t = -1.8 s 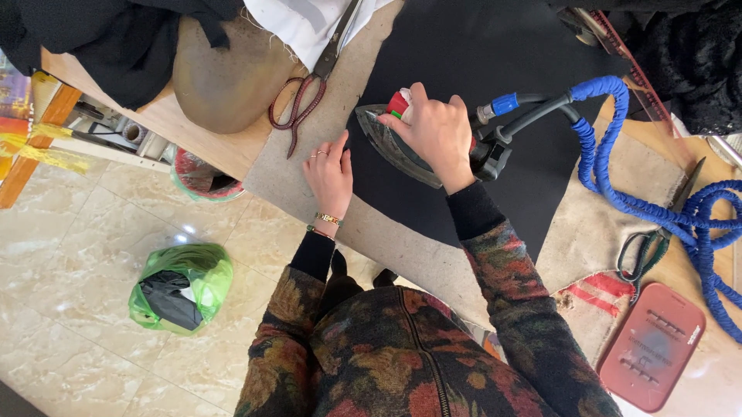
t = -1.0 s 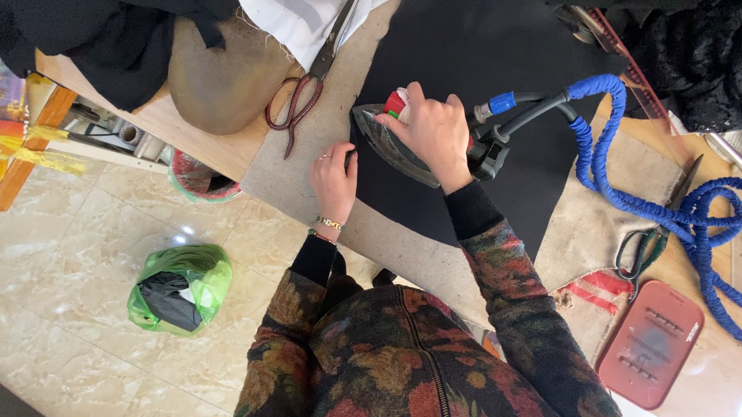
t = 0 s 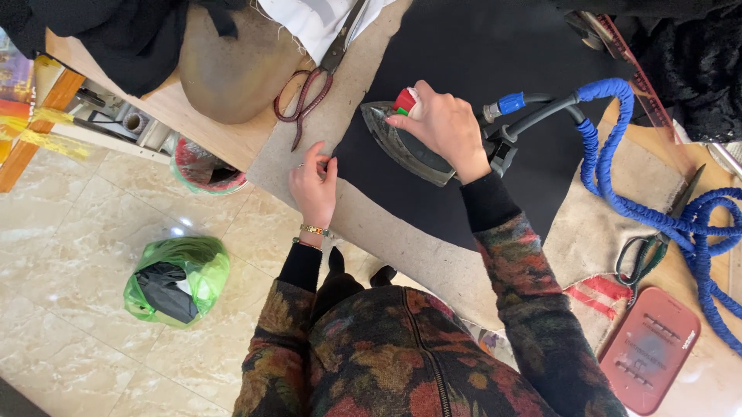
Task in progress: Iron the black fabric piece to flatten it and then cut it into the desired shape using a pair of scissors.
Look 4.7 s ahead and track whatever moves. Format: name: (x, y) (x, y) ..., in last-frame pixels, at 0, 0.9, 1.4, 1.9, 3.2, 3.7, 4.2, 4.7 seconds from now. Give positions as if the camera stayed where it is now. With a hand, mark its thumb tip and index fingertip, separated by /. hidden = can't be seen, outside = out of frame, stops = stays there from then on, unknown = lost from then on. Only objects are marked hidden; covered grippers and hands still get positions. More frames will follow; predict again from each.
steam iron with red handle and blue hose: (427, 141) (413, 167) (405, 178) (391, 184) (394, 188) stops
left hand: (333, 158)/(324, 145) (315, 160)/(305, 144) stops
right hand: (389, 127)/(415, 104) (378, 170)/(398, 141) (376, 191)/(384, 157) (361, 190)/(373, 158) (370, 184)/(384, 157) stops

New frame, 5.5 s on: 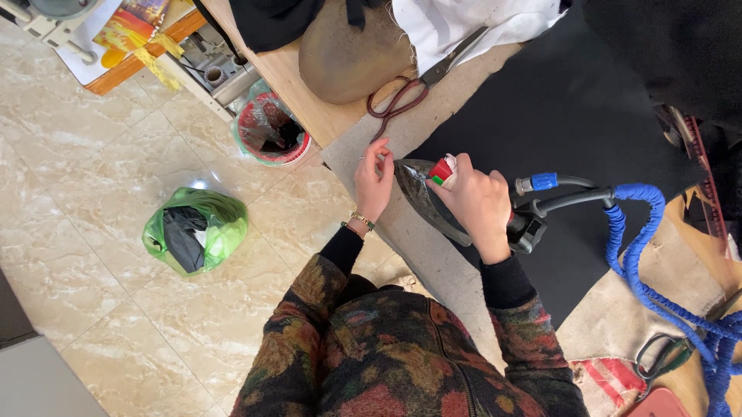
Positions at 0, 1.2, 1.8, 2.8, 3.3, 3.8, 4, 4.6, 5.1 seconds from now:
steam iron with red handle and blue hose: (457, 204) (456, 204) (456, 204) (460, 205) (478, 206) (484, 162) stops
left hand: (388, 156)/(386, 141) (384, 155)/(393, 157) (384, 154)/(393, 153) (387, 154)/(389, 145) (403, 161)/(405, 156) (413, 169)/(408, 159) (413, 168)/(410, 159) (437, 198)/(435, 172) (437, 198)/(435, 173)
right hand: (435, 191)/(458, 171) (434, 190)/(458, 170) (434, 189)/(458, 171) (436, 197)/(457, 177) (459, 190)/(485, 175) (466, 144)/(492, 125) (463, 144)/(488, 121) stops

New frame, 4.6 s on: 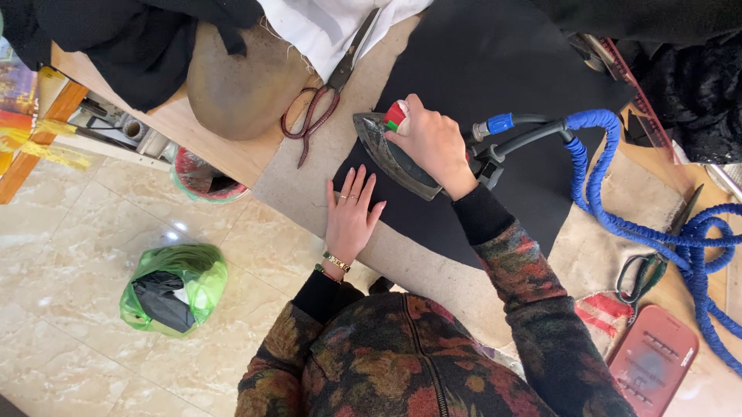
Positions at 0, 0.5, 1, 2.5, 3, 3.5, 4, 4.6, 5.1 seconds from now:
steam iron with red handle and blue hose: (415, 154) (416, 155) (432, 170) (441, 121) (450, 139) (515, 213) (509, 173) (468, 104) (471, 103)
left hand: (386, 201)/(375, 175) (386, 200)/(376, 176) (385, 199)/(375, 177) (387, 201)/(383, 182) stops
right hand: (390, 141)/(407, 108) (389, 141)/(405, 108) (407, 158)/(426, 126) (415, 100)/(438, 77) (428, 127)/(444, 101) (498, 204)/(517, 187) (494, 160)/(511, 140) (457, 70)/(474, 58) (464, 72)/(478, 64)

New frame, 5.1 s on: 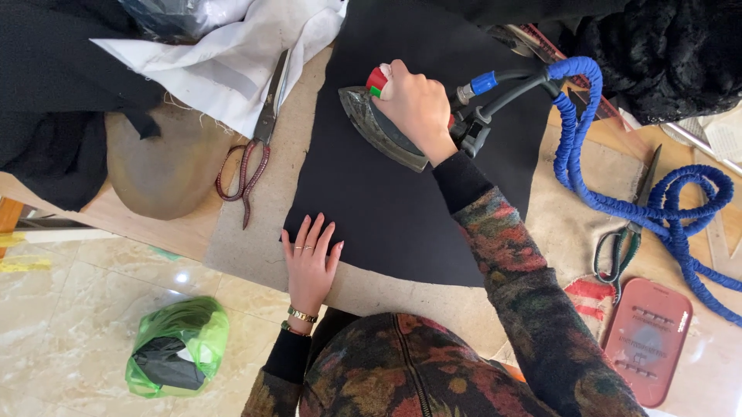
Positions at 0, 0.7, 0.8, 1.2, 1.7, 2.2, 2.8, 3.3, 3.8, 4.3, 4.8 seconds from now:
steam iron with red handle and blue hose: (402, 124) (427, 174) (432, 186) (422, 180) (377, 118) (374, 118) (464, 207) (485, 197) (493, 154) (494, 182) (491, 191)
left hand: (341, 244)/(334, 225) (341, 243)/(332, 225) (341, 243)/(333, 225) (343, 242)/(335, 225) (341, 244)/(334, 225) (338, 241)/(331, 225) (342, 238)/(330, 220) (343, 240)/(332, 221) (339, 239)/(328, 219) (336, 237)/(320, 219) (346, 240)/(329, 217)
right hand: (387, 95)/(398, 85) (401, 162)/(418, 136) (405, 178)/(422, 153) (401, 170)/(417, 146) (352, 88)/(369, 71) (350, 93)/(364, 69) (445, 197)/(461, 168) (477, 183)/(492, 164) (475, 133)/(493, 117) (481, 170)/(486, 155) (476, 183)/(491, 162)

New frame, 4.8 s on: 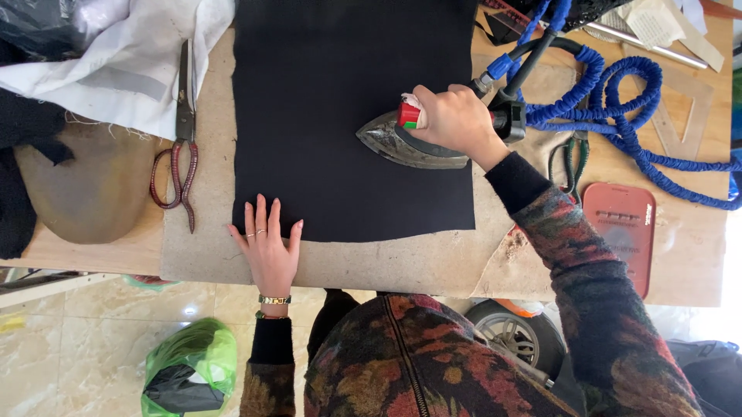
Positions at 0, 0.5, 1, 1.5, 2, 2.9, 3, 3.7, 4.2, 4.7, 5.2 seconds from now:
steam iron with red handle and blue hose: (431, 136) (432, 136) (432, 121) (433, 99) stops
left hand: (302, 221)/(278, 202) (303, 222)/(278, 203) (295, 221)/(264, 206) (273, 220)/(244, 209) (271, 219)/(244, 210) (262, 209)/(249, 212) (261, 209)/(250, 212) (272, 195)/(272, 208) (319, 176)/(309, 164) (336, 164)/(325, 157) (310, 157)/(309, 155)
right hand: (414, 131)/(421, 105) (413, 132)/(421, 105) (415, 101)/(430, 82) (407, 68)/(432, 52) (403, 70)/(431, 51) (403, 68)/(431, 49) (398, 68)/(421, 35) (359, 222)/(362, 199) (354, 161)/(351, 157) (367, 150)/(359, 145) (377, 158)/(373, 161)

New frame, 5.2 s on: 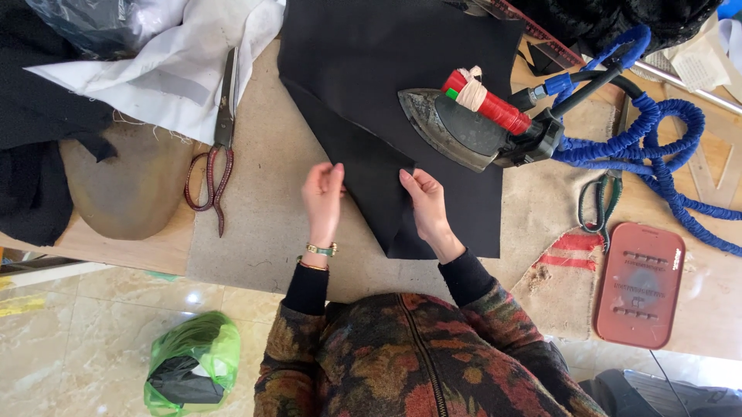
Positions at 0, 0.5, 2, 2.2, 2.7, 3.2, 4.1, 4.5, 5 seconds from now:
steam iron with red handle and blue hose: (470, 125) (470, 125) (467, 124) (462, 139) (406, 183) (345, 149) (362, 208) (349, 199) (331, 188)
left hand: (338, 168)/(336, 167) (323, 156)/(320, 147) (359, 223)/(339, 193) (335, 225)/(309, 198) (303, 228)/(271, 213) (301, 229)/(273, 216) (290, 232)/(271, 216) stops
right hand: (403, 175)/(399, 177) (373, 202)/(373, 187) (452, 101)/(469, 96) (448, 125)/(459, 110) (391, 173)/(396, 161) (326, 133)/(327, 109) (346, 203)/(341, 192) (332, 184)/(331, 176) (315, 170)/(311, 156)

